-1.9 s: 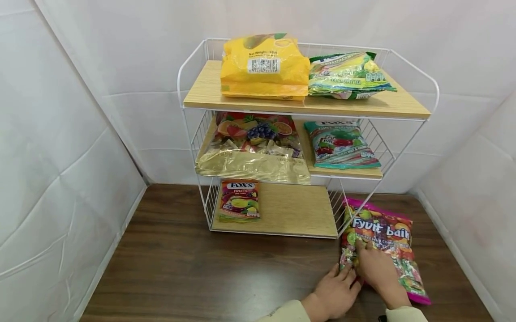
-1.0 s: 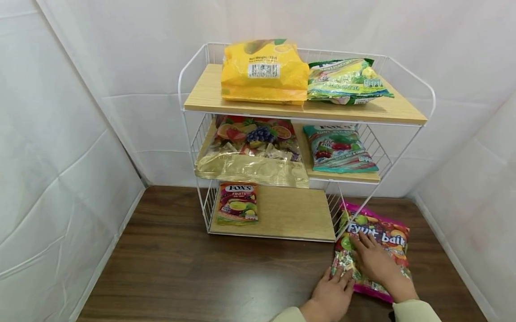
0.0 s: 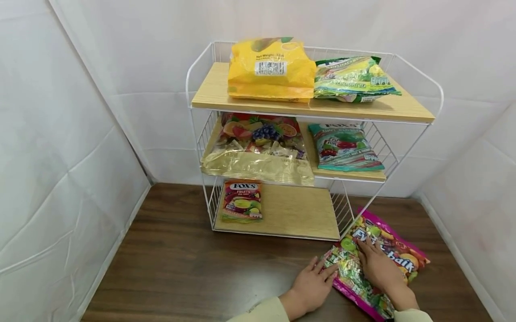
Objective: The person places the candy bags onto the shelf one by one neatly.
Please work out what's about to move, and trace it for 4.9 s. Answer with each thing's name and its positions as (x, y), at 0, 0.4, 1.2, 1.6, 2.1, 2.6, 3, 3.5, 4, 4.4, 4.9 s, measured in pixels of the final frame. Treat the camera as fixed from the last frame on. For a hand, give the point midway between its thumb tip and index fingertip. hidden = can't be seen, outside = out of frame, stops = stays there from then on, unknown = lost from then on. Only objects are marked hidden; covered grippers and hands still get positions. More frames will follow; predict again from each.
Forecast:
pink Fruit Ball candy bag: (374, 263) (374, 268) (365, 280) (360, 285) (360, 286) (358, 284) (357, 283) (352, 284) (343, 286) (336, 286) (326, 286)
left hand: (333, 277) (325, 275) (316, 264) (312, 259) (327, 265) (343, 277) (343, 277) (338, 277) (330, 278) (324, 278) (315, 278)
right hand: (356, 243) (357, 247) (352, 258) (347, 261) (349, 261) (347, 260) (352, 256) unknown

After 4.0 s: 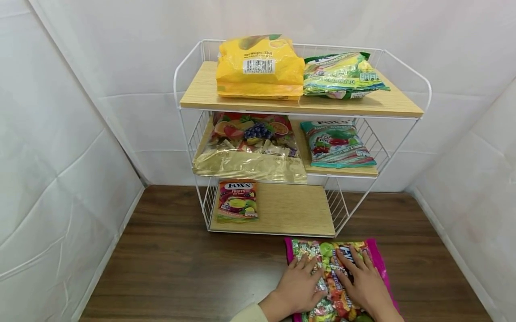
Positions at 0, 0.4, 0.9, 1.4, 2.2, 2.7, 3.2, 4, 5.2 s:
pink Fruit Ball candy bag: (339, 282) (332, 282) (322, 283) (312, 282) (298, 280) (288, 280) stops
left hand: (326, 275) (320, 275) (311, 275) (303, 275) (294, 261) (289, 256) (286, 257) (300, 251) (301, 248)
right hand: (335, 257) (329, 257) (320, 257) (311, 258) (301, 256) (298, 258) (298, 266) (296, 292) (296, 286)

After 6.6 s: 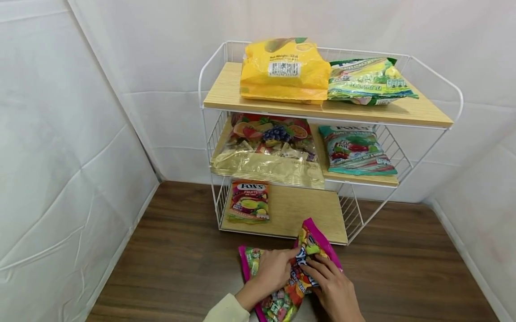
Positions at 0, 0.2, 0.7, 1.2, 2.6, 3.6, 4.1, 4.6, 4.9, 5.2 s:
pink Fruit Ball candy bag: (290, 274) (290, 273) (295, 270) (295, 267) (298, 266) (298, 266) (301, 261) (303, 255) (304, 250) (303, 248)
left hand: (296, 250) (294, 249) (294, 245) (293, 244) (280, 243) (281, 249) (286, 248) (288, 243) (289, 241) (289, 238)
right hand: (305, 273) (306, 269) (308, 255) (307, 250) (324, 256) (312, 259) (312, 255) (314, 249) (315, 246) (318, 242)

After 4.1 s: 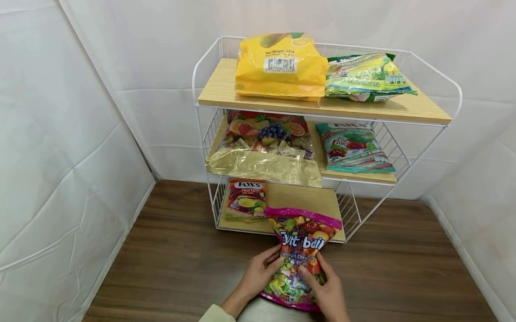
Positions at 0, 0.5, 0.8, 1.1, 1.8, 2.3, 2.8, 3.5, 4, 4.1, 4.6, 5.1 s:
pink Fruit Ball candy bag: (298, 259) (300, 253) (302, 249) (301, 247) (302, 248) (304, 248) (302, 247) (301, 245) (300, 241) (300, 240) (302, 234) (302, 228)
left hand: (283, 247) (286, 242) (287, 239) (286, 237) (291, 251) (291, 269) (291, 270) (288, 262) (291, 261) (291, 260) (292, 252) (290, 243)
right hand: (310, 253) (312, 248) (313, 244) (316, 240) (318, 247) (318, 269) (314, 271) (315, 268) (317, 264) (317, 262) (318, 256) (319, 246)

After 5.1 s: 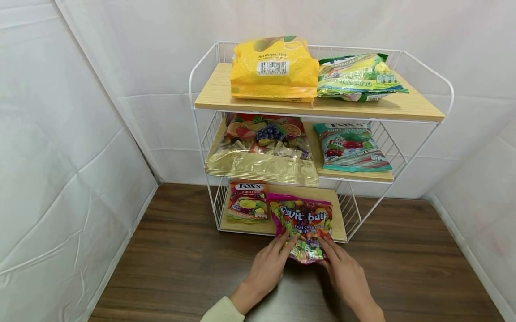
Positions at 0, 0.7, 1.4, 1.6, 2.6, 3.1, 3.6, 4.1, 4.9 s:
pink Fruit Ball candy bag: (302, 228) (302, 222) (304, 218) (303, 218) (305, 221) (304, 215) (303, 214) (304, 215) (302, 210)
left hand: (290, 243) (291, 236) (296, 229) (293, 234) (293, 241) (293, 234) (291, 233) (289, 240) (288, 236)
right hand: (320, 246) (322, 237) (325, 234) (323, 236) (322, 248) (321, 236) (321, 235) (318, 247) (316, 245)

